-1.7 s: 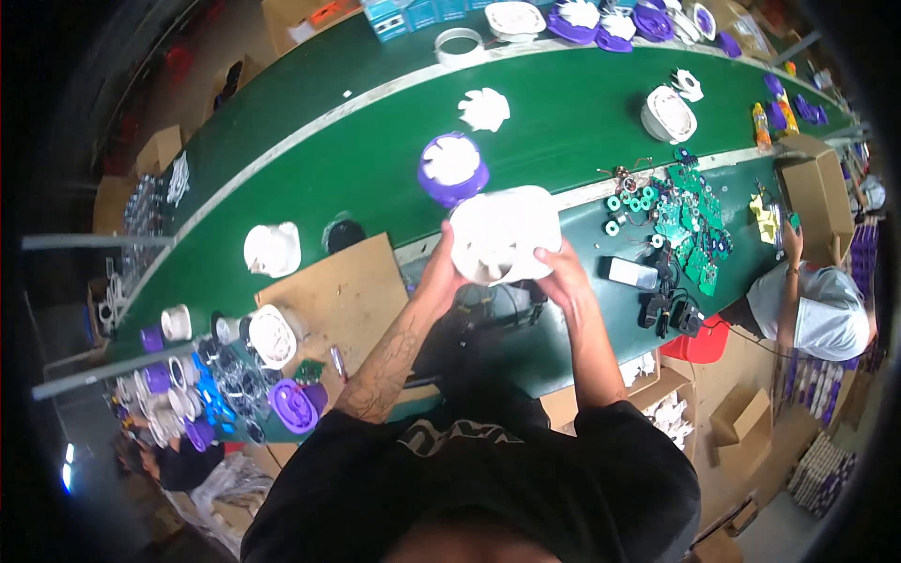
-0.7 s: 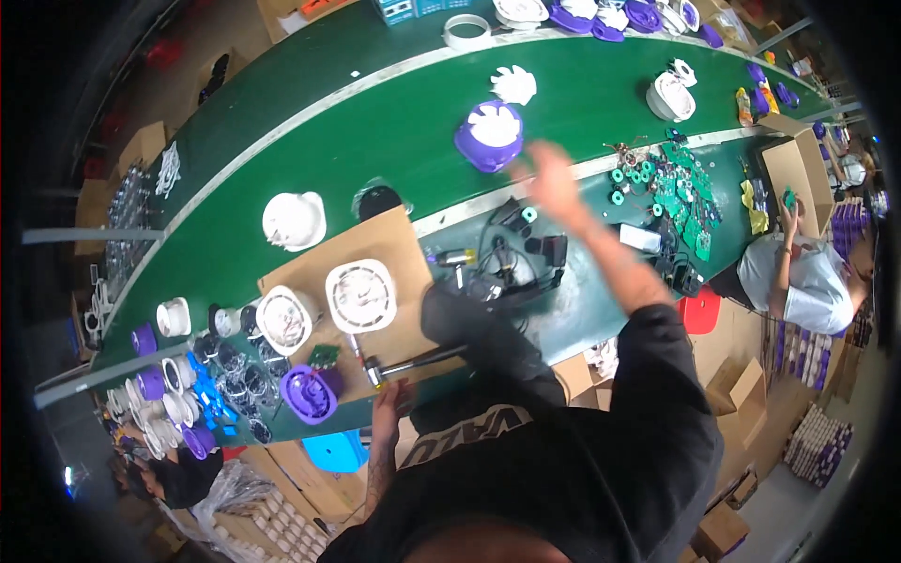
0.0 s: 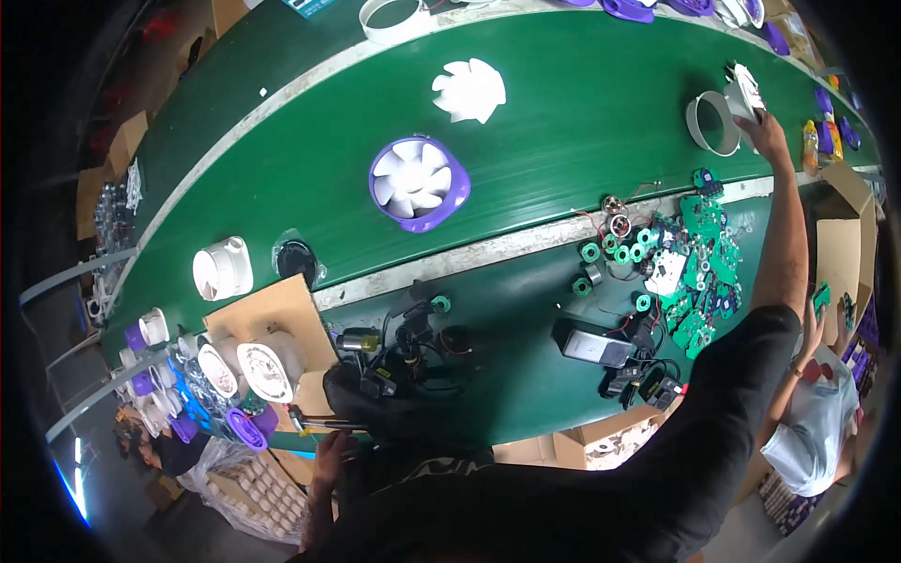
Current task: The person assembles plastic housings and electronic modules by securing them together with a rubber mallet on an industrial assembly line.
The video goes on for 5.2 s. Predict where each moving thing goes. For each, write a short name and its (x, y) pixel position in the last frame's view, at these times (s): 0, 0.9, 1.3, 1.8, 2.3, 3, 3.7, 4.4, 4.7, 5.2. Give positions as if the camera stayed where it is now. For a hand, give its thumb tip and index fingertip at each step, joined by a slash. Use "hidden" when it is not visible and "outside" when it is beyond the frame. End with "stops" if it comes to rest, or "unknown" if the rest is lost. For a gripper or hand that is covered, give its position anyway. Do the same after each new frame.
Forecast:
purple fan housing base: (420, 186) (445, 205) (387, 393) (286, 450) (282, 317) (287, 336) stops
white fan housing: (222, 269) (222, 269) (222, 269) (222, 269) (222, 269) (278, 227) (272, 437) (299, 433) stops
white fan blade: (411, 177) (436, 198) (353, 410) (277, 461) hidden hidden hidden hidden hidden hidden
green circuit board: hidden hidden hidden hidden (282, 292) (277, 324) stops
white fan housing base: (743, 93) (763, 159) stops
left hand: (342, 434)/(350, 432) (375, 179)/(420, 179) (308, 363)/(348, 356) (254, 422)/(275, 407) (264, 408)/(285, 398) (214, 247)/(244, 231) (226, 434)/(256, 414) (329, 429)/(331, 421) (305, 408)/(298, 394) (302, 398)/(288, 382)
right hand: (735, 115)/(746, 113) (470, 160)/(469, 154) (368, 381)/(373, 359) (275, 472)/(266, 435) (308, 337)/(266, 315) (273, 191)/(288, 189) (274, 455)/(277, 400) (327, 451)/(288, 440) (323, 442)/(298, 438) (347, 449)/(332, 439)

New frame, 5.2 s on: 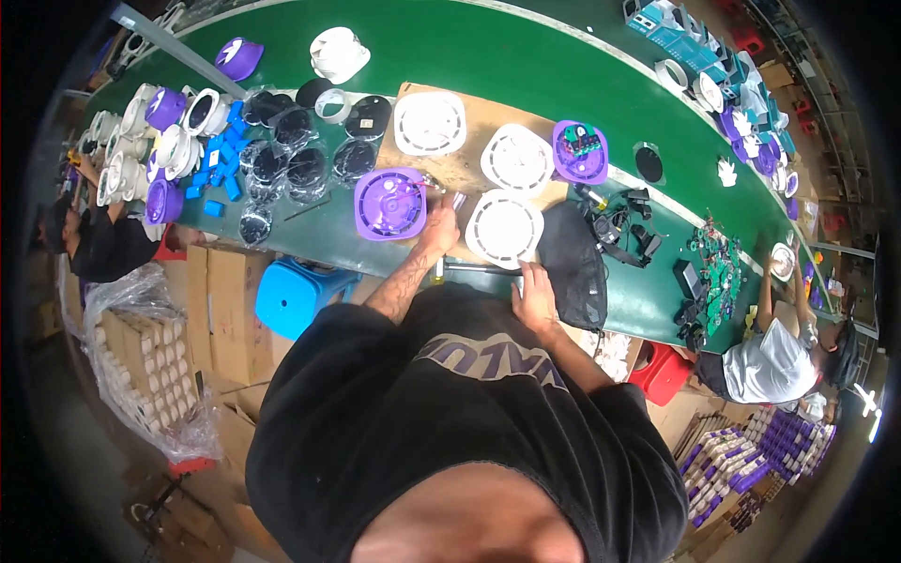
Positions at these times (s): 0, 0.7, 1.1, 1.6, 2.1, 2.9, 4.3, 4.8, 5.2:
white fan housing base: (517, 159) (517, 159) (517, 159) (517, 159) (517, 159) (517, 159) (534, 119) (608, 91) (648, 101)
rubber mallet: (472, 269) (460, 280) (560, 291) (587, 234) (580, 184) (596, 244) (573, 250) stops
screwdriver: (456, 203) (431, 152) (499, 129) (521, 149) (525, 161) (475, 131) (462, 180) stops
white plastic ring: hidden hidden hidden hidden hidden hidden (524, 129) (566, 78) (568, 72)
white fan blade: hidden hidden hidden hidden hidden hidden hidden (605, 81) (645, 90)
left hand: (451, 224)/(449, 200) (453, 145)/(447, 154) (519, 121)/(511, 141) (541, 145)/(528, 161) (541, 160)/(535, 163) (503, 122)/(498, 142) (520, 132)/(500, 110) (553, 101)/(543, 62) (558, 85)/(564, 64)
right hand: (515, 285)/(522, 262) (487, 311)/(496, 314) (571, 340)/(589, 352) (595, 279)/(598, 287) (606, 232)/(606, 217) (607, 276)/(615, 276) (539, 122)/(552, 125) (624, 88)/(618, 93) (661, 96)/(654, 106)

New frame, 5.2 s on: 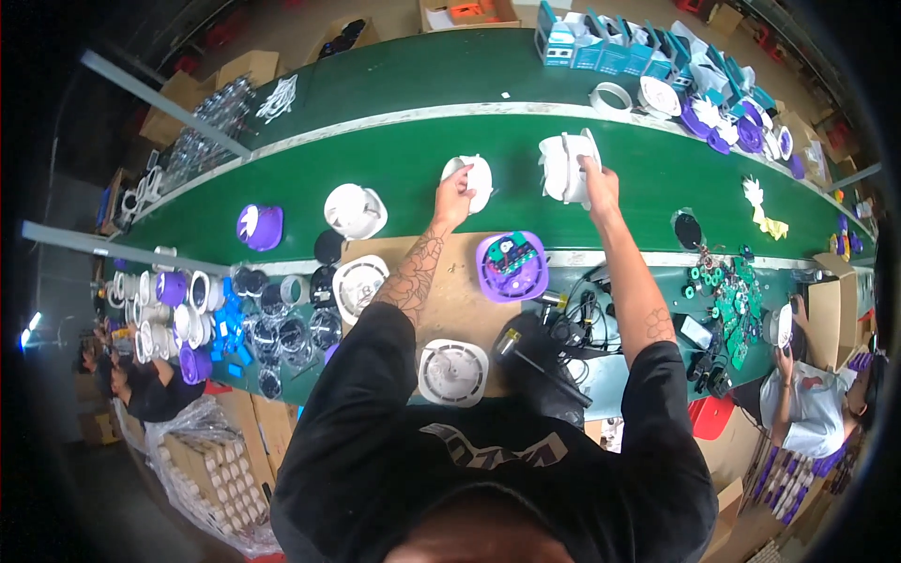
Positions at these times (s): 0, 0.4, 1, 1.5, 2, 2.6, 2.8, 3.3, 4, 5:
white fan housing base: (570, 167) (594, 188) (625, 218) (637, 211) (617, 193) (642, 206) stops
rubber mallet: (539, 369) (539, 369) (539, 369) (539, 369) (539, 369) (528, 362) (535, 364) (578, 372) (590, 354) (557, 280)
screwdriver: (409, 331) (409, 331) (409, 331) (409, 331) (404, 320) (399, 308) (430, 304) (482, 259) (461, 235) (518, 254)
white plastic ring: (469, 183) (572, 181) stops
white fan blade: (550, 169) (573, 187) (615, 240) (523, 178) (520, 190) stops
green circuit board: (510, 253) (510, 253) (510, 253) (510, 253) (510, 253) (510, 253) (510, 253) (520, 245) hidden (472, 272)
left hand: (475, 193)/(473, 165) (546, 191)/(558, 172) (599, 229)/(598, 222) (491, 192)/(487, 191) (458, 219)/(460, 202) (411, 317)/(403, 302) (426, 312)/(429, 293) (512, 260)/(515, 232) (465, 221)/(460, 242) (533, 247)/(529, 252)
right hand: (580, 157)/(582, 166) (609, 182)/(602, 190) (636, 195)/(635, 192) (666, 197)/(648, 190) (644, 204)/(638, 213) (547, 376)/(556, 360) (547, 386)/(548, 375) (580, 402)/(581, 395) (587, 388)/(591, 388) (572, 325)/(576, 316)

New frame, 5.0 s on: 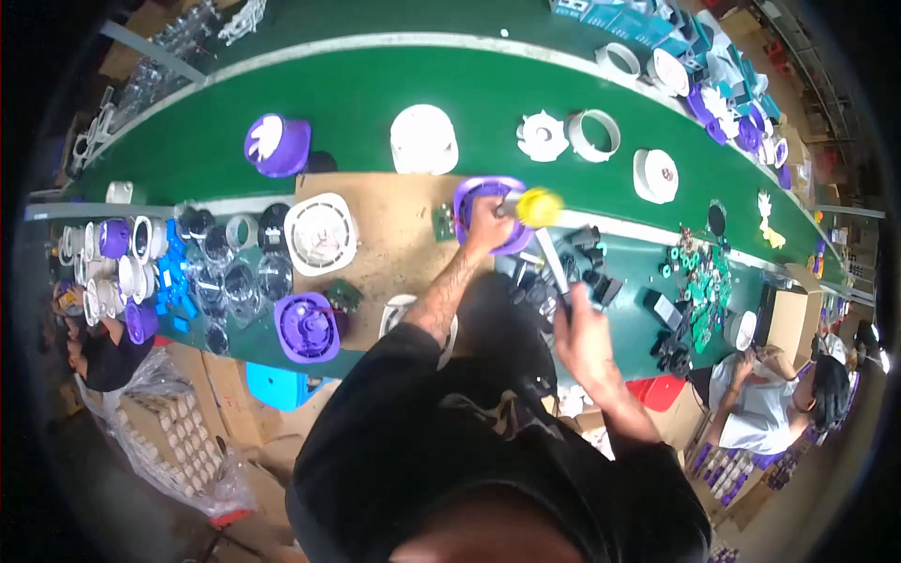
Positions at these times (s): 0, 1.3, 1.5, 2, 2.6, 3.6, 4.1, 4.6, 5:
purple fan housing base: (491, 214) (491, 207) (503, 219) (554, 221) (543, 210) (464, 217) stops
rubber mallet: (549, 249) (503, 324) (503, 324) (503, 324) (503, 324) (503, 324) (496, 316) (500, 323) (535, 263)
screwdriver: (501, 210) (442, 285) (459, 277) (526, 261) (525, 238) (388, 243) (440, 202) (463, 207) (475, 222)
white fan blade: hidden hidden (498, 255) (545, 257) (536, 245) hidden hidden hidden hidden
purple plastic ring: hidden hidden (463, 232) (467, 193) stops
green circuit board: (443, 222) (443, 222) (481, 166) (513, 165) (561, 164) (444, 178) (414, 203) stops
left hand: (514, 202)/(509, 207) (457, 254)/(459, 259) (483, 251)/(471, 228) (520, 245)/(521, 231) (495, 229)/(495, 222) (394, 209)/(403, 218) (455, 177)/(444, 204) (481, 190)/(467, 214) (502, 210)/(490, 219)
right hand: (559, 300)/(565, 291) (494, 245)/(492, 213) (497, 231)/(512, 207) (552, 215)/(565, 210) (535, 210)/(544, 201) (439, 250)/(453, 220) (511, 336)/(525, 320) (511, 356)/(512, 349) (535, 311)/(542, 304)

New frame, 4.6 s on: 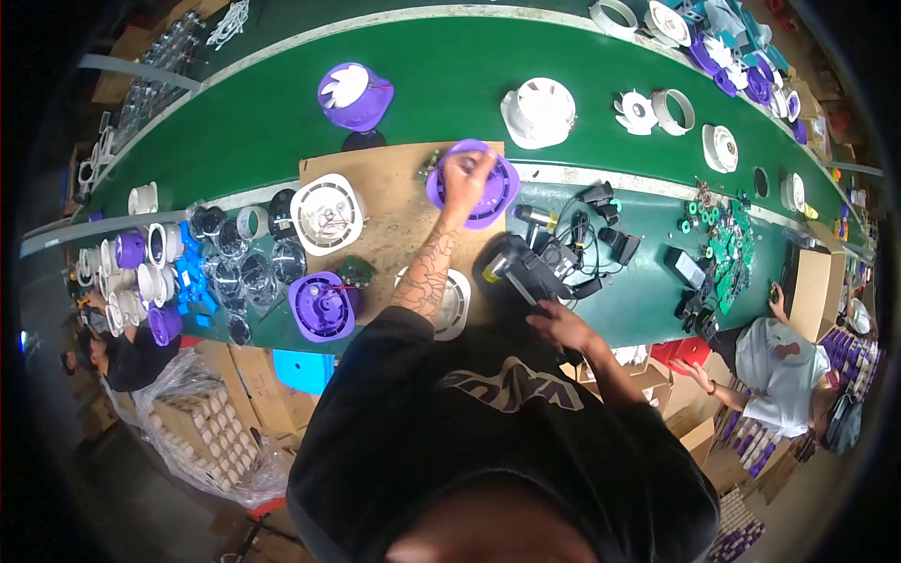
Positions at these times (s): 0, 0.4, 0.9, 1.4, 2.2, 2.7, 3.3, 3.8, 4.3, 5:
purple fan housing base: (474, 184) (474, 184) (474, 184) (474, 184) (528, 180) (551, 131) (601, 103) (612, 63) (684, 82) (708, 114)
white fan housing: (538, 113) (538, 113) (538, 113) (538, 113) (538, 113) (538, 113) (538, 113) (538, 113) (538, 113) (682, 132)
rubber mallet: (520, 287) (548, 219) (558, 208) (541, 292) stops
screwdriver: (469, 165) (492, 176) (488, 183) (402, 171) (473, 197) (510, 148) (512, 223) (489, 148) (533, 125) (615, 131)
white fan blade: hidden hidden hidden hidden (493, 227) (565, 179) (581, 242) (562, 126) (605, 98) (628, 123)
purple plastic ring: (477, 155) (477, 155) (477, 155) (477, 155) (477, 155) (477, 155) (543, 122) (574, 67) (656, 81) (656, 81)
left hand: (490, 152)/(479, 177) (514, 171)/(503, 181) (503, 175)/(492, 188) (429, 153)/(427, 183) (486, 198)/(487, 184) (509, 162)/(506, 152) (500, 216)/(516, 210) (493, 145)/(500, 132) (544, 123)/(552, 114) (630, 137)/(631, 135)
right hand: (531, 321)/(533, 315) (551, 270)/(557, 262) (546, 263)/(549, 252) (556, 320)/(567, 313) (519, 166)/(535, 173) (533, 108)/(553, 121) (567, 73)/(583, 93) (600, 40)/(615, 61) (665, 99)/(677, 85) (669, 134)/(659, 133)

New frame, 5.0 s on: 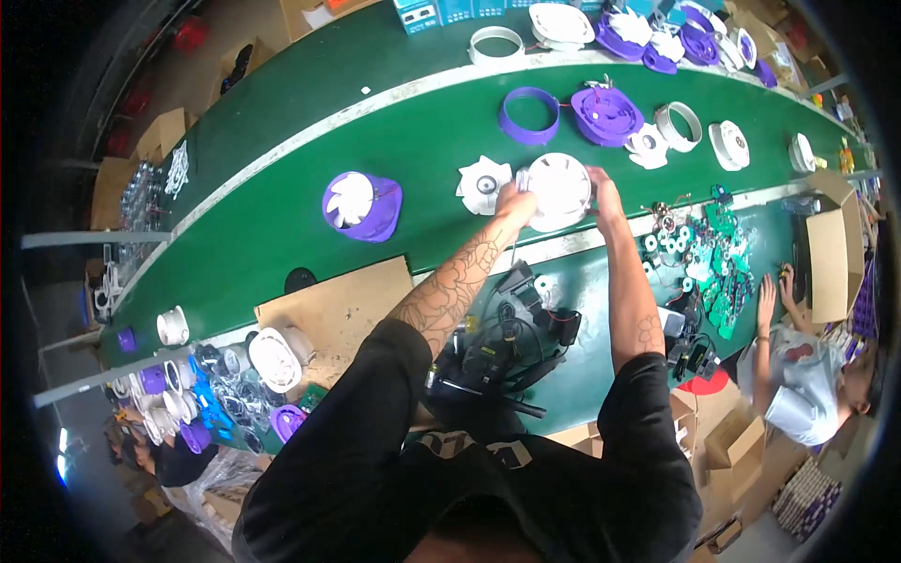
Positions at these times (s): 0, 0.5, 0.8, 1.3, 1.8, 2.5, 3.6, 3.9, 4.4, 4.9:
white fan housing: (556, 191) (573, 206) (416, 276) (368, 318) stops
rubber mallet: (480, 396) (480, 396) (480, 396) (480, 396) (466, 381) (477, 377) (372, 383) (370, 386) (384, 370) (438, 378)
screwdriver: (518, 197) (497, 206) (307, 312) (282, 353) (321, 329) (344, 324) (364, 337) (358, 338) (360, 338) (353, 334)
left hand: (536, 199)/(540, 193) (512, 224)/(525, 205) (329, 317)/(331, 294) (297, 343)/(296, 336) (337, 316)/(343, 318) (357, 317)/(364, 313) (361, 316)/(365, 324) (375, 326)/(372, 328) (364, 332)/(364, 332) (358, 323)/(362, 332)
right hand: (592, 169)/(586, 168) (621, 188)/(598, 179) (414, 306)/(422, 258) (398, 379)/(389, 356) (492, 386)/(498, 369) (498, 395)/(506, 375) (389, 420)/(403, 412) (392, 423)/(403, 414) (398, 411)/(414, 406) (440, 416)/(456, 414)

